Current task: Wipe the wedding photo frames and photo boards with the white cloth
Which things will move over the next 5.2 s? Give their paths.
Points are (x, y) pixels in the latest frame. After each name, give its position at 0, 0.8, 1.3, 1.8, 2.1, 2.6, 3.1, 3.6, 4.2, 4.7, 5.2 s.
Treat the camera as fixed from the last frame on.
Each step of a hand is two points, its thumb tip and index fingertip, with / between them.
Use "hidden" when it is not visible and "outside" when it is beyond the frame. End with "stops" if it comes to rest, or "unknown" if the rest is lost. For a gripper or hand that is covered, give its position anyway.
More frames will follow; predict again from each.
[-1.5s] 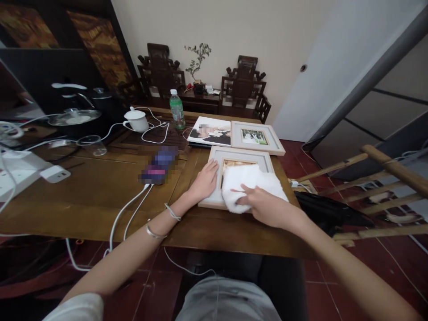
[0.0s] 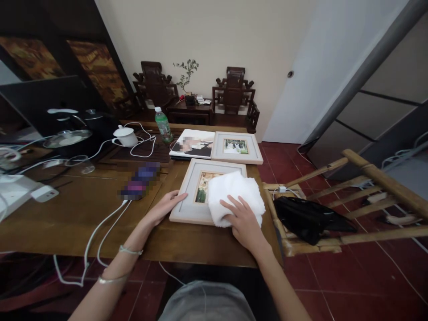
white folded cloth: (234, 197) (237, 196) (248, 214) stops
wooden frame with golden-toned wedding photo: (211, 190) (208, 192) (190, 177) (237, 161) (259, 155) (271, 153) (287, 141) (290, 126) (246, 147) (237, 148) (235, 146)
wooden frame with green garden wedding photo: (236, 147) (236, 147) (236, 147) (236, 147) (236, 147) (230, 145) (236, 142) (220, 156) (202, 188) stops
left hand: (188, 194)/(189, 194) (182, 195)/(184, 199) (148, 195)/(154, 193) (203, 156)/(208, 161) (217, 162)/(220, 162) (226, 153)/(226, 156) (230, 152)/(230, 153) (192, 180)/(192, 176) (174, 220)/(174, 215) (175, 216)/(174, 212) (171, 215)/(173, 210)
right hand: (237, 221)/(221, 220) (247, 219)/(243, 233) (245, 238)/(236, 234) (271, 190)/(274, 185) (293, 186)/(296, 181) (307, 186)/(308, 177) (330, 181)/(331, 169) (340, 164)/(342, 153) (271, 161)/(272, 157) (258, 159)/(260, 156) (257, 159)/(260, 153)

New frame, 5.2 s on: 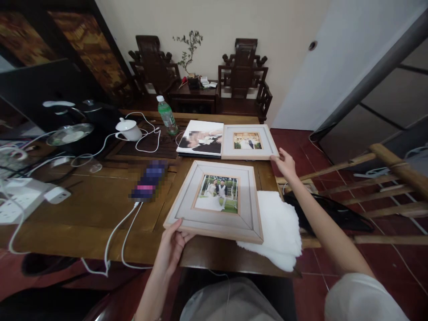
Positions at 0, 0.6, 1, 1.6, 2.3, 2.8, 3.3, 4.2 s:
white folded cloth: (277, 228) (280, 229) (282, 235) (337, 266) (303, 206) (275, 178) (256, 203) (224, 163)
wooden frame with green garden wedding photo: (218, 194) (214, 194) (213, 202) (224, 212) (228, 221) (228, 216) (229, 214) (224, 204)
left hand: (184, 221)/(185, 214) (181, 219)/(181, 208) (183, 218)/(182, 211) (191, 217)/(193, 211) (198, 226)/(200, 217) (202, 208)/(190, 203) (196, 203)/(203, 189) (197, 197)/(210, 186)
right hand: (273, 157)/(276, 149) (248, 254)/(241, 238) (258, 239)/(252, 235) (354, 241)/(358, 253) (298, 217)/(291, 213) (284, 186)/(288, 161) (262, 219)/(236, 206) (219, 175)/(210, 170)

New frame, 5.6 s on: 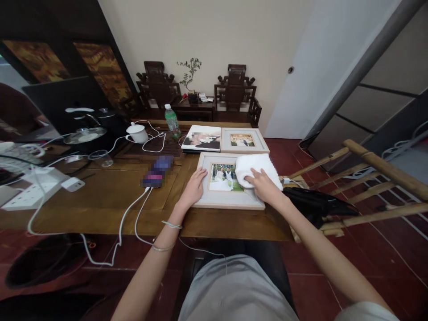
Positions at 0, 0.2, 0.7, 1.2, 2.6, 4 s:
white folded cloth: (257, 171) (261, 189) (251, 156) (248, 192) (246, 181) (239, 162)
right hand: (260, 185)/(245, 179) (268, 208)/(247, 200) (249, 167)/(238, 158) (252, 212)/(231, 205) (251, 199)/(232, 195) (238, 174)/(223, 170)

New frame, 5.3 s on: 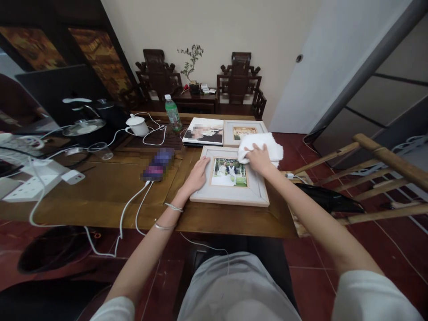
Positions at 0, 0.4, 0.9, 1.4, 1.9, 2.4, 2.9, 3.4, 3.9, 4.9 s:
white folded cloth: (259, 148) (272, 179) (264, 155) (269, 183) (238, 184) (266, 165) (251, 171) (251, 170) (250, 173) (252, 180)
right hand: (252, 157)/(245, 152) (269, 196)/(257, 196) (262, 167)/(250, 165) (266, 202)/(252, 201) (230, 198)/(223, 200) (267, 178)/(251, 172) (248, 184)/(237, 181) (249, 184)/(235, 175) (249, 189)/(233, 185) (252, 198)/(233, 194)

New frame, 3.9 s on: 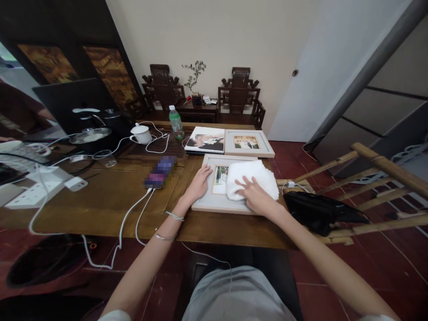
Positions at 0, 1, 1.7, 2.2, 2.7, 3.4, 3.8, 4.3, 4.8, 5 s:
white folded cloth: (251, 181) (253, 188) (251, 167) (246, 182) (246, 168) (228, 160) (244, 156) (271, 178) (265, 162) (270, 176)
left hand: (205, 178)/(214, 171) (206, 178)/(215, 170) (206, 177)/(214, 170) (206, 178)/(215, 170) (207, 178)/(214, 170) (212, 174)/(211, 163) (205, 180)/(213, 167) (205, 180)/(213, 168) stops
right hand: (251, 197)/(235, 193) (254, 206)/(234, 202) (248, 180)/(235, 175) (247, 199)/(228, 194) (246, 182)/(229, 180) (217, 171)/(213, 171) (236, 165)/(232, 166) (267, 193)/(257, 195) (263, 172)/(251, 172) (268, 192)/(257, 191)

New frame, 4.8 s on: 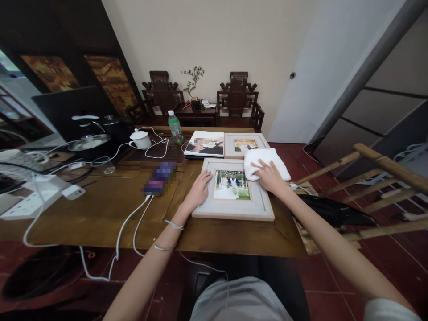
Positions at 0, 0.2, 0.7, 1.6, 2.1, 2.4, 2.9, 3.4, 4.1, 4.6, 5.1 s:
white folded cloth: (265, 165) (271, 179) (269, 180) (258, 207) (250, 162) (254, 190) (249, 175) (249, 187) (250, 162) (230, 194) (229, 165)
left hand: (204, 185)/(214, 175) (205, 185)/(215, 175) (206, 185)/(215, 175) (205, 185)/(215, 175) (204, 184)/(215, 175) (205, 185)/(214, 175) (205, 185)/(215, 175) (206, 185)/(214, 175) (207, 184)/(215, 175) (210, 177)/(214, 171) (209, 176)/(211, 168)
right hand: (264, 176)/(252, 175) (270, 196)/(258, 196) (270, 195)/(256, 193) (261, 227)/(239, 223) (249, 175)/(236, 169) (254, 209)/(237, 204) (248, 189)/(233, 185) (248, 204)/(230, 201) (245, 174)/(232, 169) (230, 213)/(213, 213) (220, 179)/(212, 175)

